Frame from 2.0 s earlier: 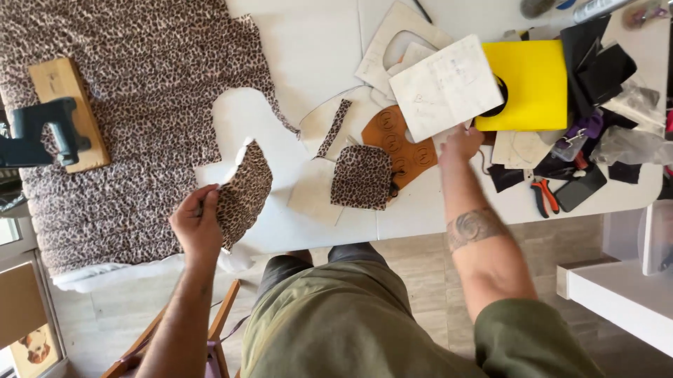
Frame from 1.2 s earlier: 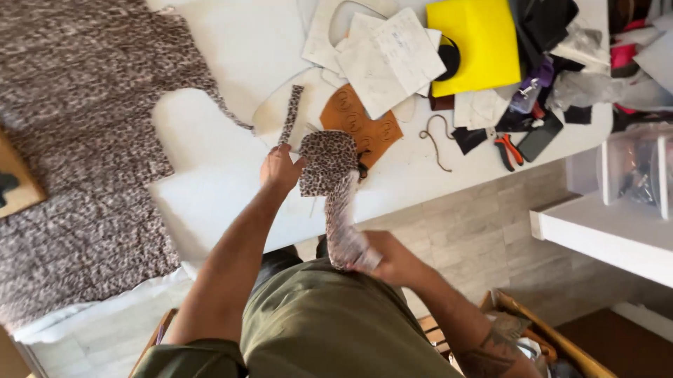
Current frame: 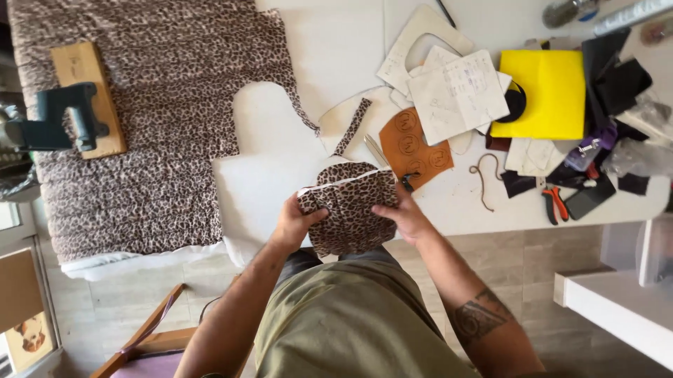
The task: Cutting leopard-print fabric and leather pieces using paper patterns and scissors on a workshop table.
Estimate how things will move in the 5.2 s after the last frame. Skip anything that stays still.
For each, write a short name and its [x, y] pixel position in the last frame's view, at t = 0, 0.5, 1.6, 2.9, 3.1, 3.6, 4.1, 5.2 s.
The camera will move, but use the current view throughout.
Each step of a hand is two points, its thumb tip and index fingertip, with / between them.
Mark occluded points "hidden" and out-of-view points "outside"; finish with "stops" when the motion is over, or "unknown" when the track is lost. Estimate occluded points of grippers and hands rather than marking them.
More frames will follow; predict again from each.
rectangular leopard-print fabric piece: [350, 213] [426, 132] [356, 181] [341, 179] stops
small rounded leopard-print fabric piece: [345, 173] hidden [354, 137] [333, 130] stops
square paper pattern with handwritten notes: [459, 97] [459, 97] [459, 97] [408, 193] [565, 124] [587, 118] stops
rectangular paper pattern with curved edge: [435, 60] [435, 60] [435, 60] [435, 60] [435, 60] [459, 100] [346, 145] [163, 212]
small rounded paper pattern: [327, 165] [327, 165] [313, 179] hidden hidden hidden hidden hidden
left hand: [332, 216]/[324, 194] [305, 211]/[302, 201] [277, 189]/[272, 196] [382, 179]/[384, 174] [439, 141]/[437, 128] [475, 85]/[490, 74] [323, 160]/[317, 156] [172, 254]/[172, 259]
right hand: [372, 208]/[377, 188] [441, 126]/[460, 123] [388, 169]/[398, 141] [454, 201]/[462, 186] [578, 147]/[586, 143] [572, 190]/[560, 200] [462, 185]/[458, 208] [201, 225]/[217, 213]

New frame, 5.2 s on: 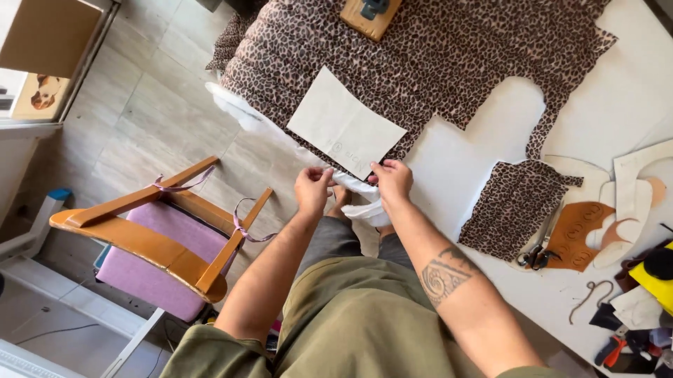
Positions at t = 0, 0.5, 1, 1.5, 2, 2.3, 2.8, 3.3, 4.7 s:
rectangular leopard-print fabric piece: [508, 215] [508, 215] [508, 215] [508, 215] [508, 215] [508, 215] [508, 215] [502, 217] [668, 252]
rectangular paper pattern with curved edge: [346, 123] [355, 129] [439, 199] [441, 214] [371, 144] [375, 146] [418, 157] stops
left hand: [332, 169]/[320, 170] [321, 168]/[308, 164] [383, 192]/[382, 145] [431, 203]/[422, 203] [350, 147]/[353, 141] [355, 165]/[336, 163] [456, 213]/[442, 191] [492, 217]/[496, 211] [445, 226]/[441, 214]
right hand: [372, 163]/[385, 161] [384, 167]/[390, 165] [459, 203]/[459, 204] [465, 261]/[471, 250] [513, 278]/[506, 279] [574, 280]/[576, 279] [632, 232]/[645, 232] [533, 266]/[543, 256] [667, 273]/outside

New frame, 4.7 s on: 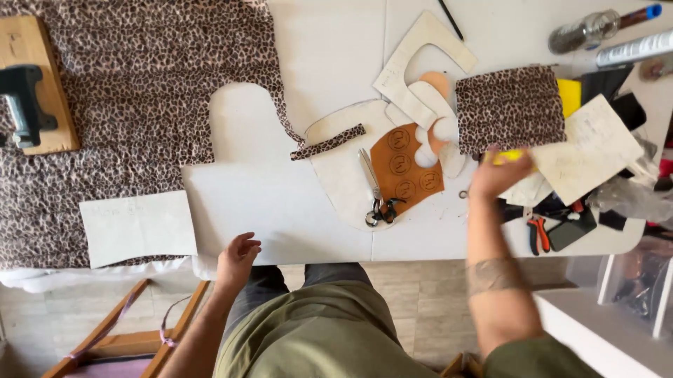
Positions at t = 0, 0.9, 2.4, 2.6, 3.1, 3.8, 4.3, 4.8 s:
rectangular paper pattern with curved edge: [138, 228] [112, 237] [122, 213] [123, 215] [119, 222] [97, 226] [110, 218] [123, 223]
left hand: [253, 246]/[251, 234] [131, 261]/[110, 278] [124, 266]/[113, 265] [130, 264]/[124, 267] [134, 266]/[130, 269] [138, 242]/[142, 258] [143, 241]/[142, 258] [138, 255]/[141, 259]
right hand: [488, 146]/[516, 146] [200, 232]/[210, 221] [189, 219]/[193, 214] [189, 221]/[191, 216] [180, 230]/[183, 226] [142, 253]/[120, 230] [149, 260]/[124, 229] [301, 250]/[311, 255]

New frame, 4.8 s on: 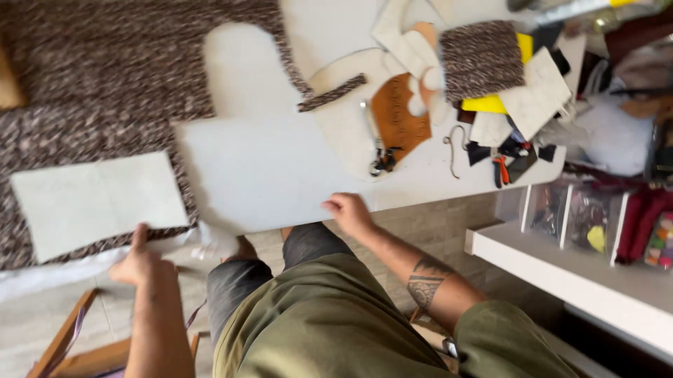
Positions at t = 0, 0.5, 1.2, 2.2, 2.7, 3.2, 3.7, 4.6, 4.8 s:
left hand: [134, 238]/[133, 245] [146, 225]/[128, 257] [141, 225]/[136, 249] [130, 227]/[117, 256] [141, 225]/[131, 247] [45, 240]/[53, 259] [17, 241]/[34, 255] [3, 223]/[13, 238] [4, 226]/[11, 237]
right hand: [321, 205]/[331, 209] [427, 169]/[429, 169] [429, 163]/[434, 168] [421, 166]/[422, 160] [386, 151]/[387, 153] [4, 218]/[9, 219] [1, 204]/[11, 203] outside/[0, 205] outside

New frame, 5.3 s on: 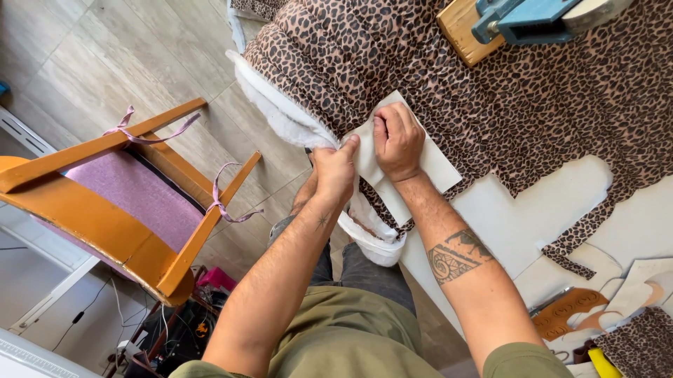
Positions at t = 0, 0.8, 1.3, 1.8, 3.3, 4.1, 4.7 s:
rectangular paper pattern with curved edge: [401, 158] [386, 160] [386, 160] [386, 160] [386, 160] [391, 160] [386, 149]
left hand: [373, 127]/[344, 128] [372, 191]/[336, 182] [403, 223]/[370, 215] [405, 231]/[376, 230] [406, 225]/[374, 220] [415, 222]/[389, 217] [433, 211]/[390, 211]
right hand: [377, 116]/[376, 116] [429, 304]/[428, 311] [530, 371]/[533, 369] [518, 351]/[512, 358] [529, 356]/[530, 355] [452, 212]/[453, 213] [442, 201]/[443, 203]

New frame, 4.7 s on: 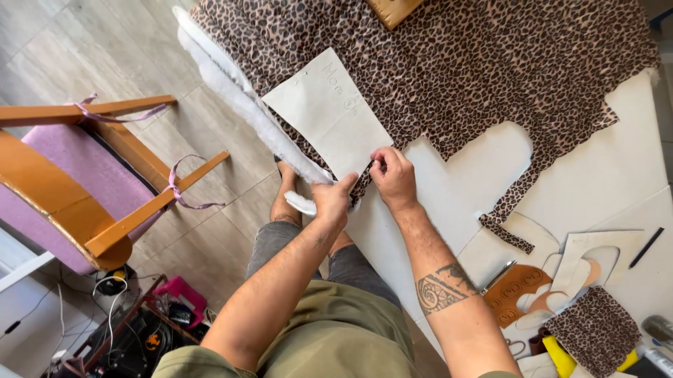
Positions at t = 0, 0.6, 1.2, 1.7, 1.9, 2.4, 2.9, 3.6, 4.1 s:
black-handled metal scissors: [496, 279] [496, 279] [496, 279] [496, 279] [496, 279] [496, 279] [496, 279] [489, 294] [519, 307]
left hand: [367, 165]/[332, 174] [370, 166]/[337, 173] [358, 174]/[348, 174] [357, 174]/[354, 175] [354, 174]/[349, 175] [322, 191]/[314, 191] [310, 166]/[305, 161] [339, 194]/[329, 195] [350, 210]/[332, 198]
right hand: [377, 159]/[378, 160] [376, 153]/[375, 154] [377, 154]/[379, 153] [377, 158]/[376, 156] [379, 157]/[378, 155] [393, 273]/[392, 279] [462, 353]/[465, 351] [465, 304]/[478, 302] [473, 312]/[486, 303]

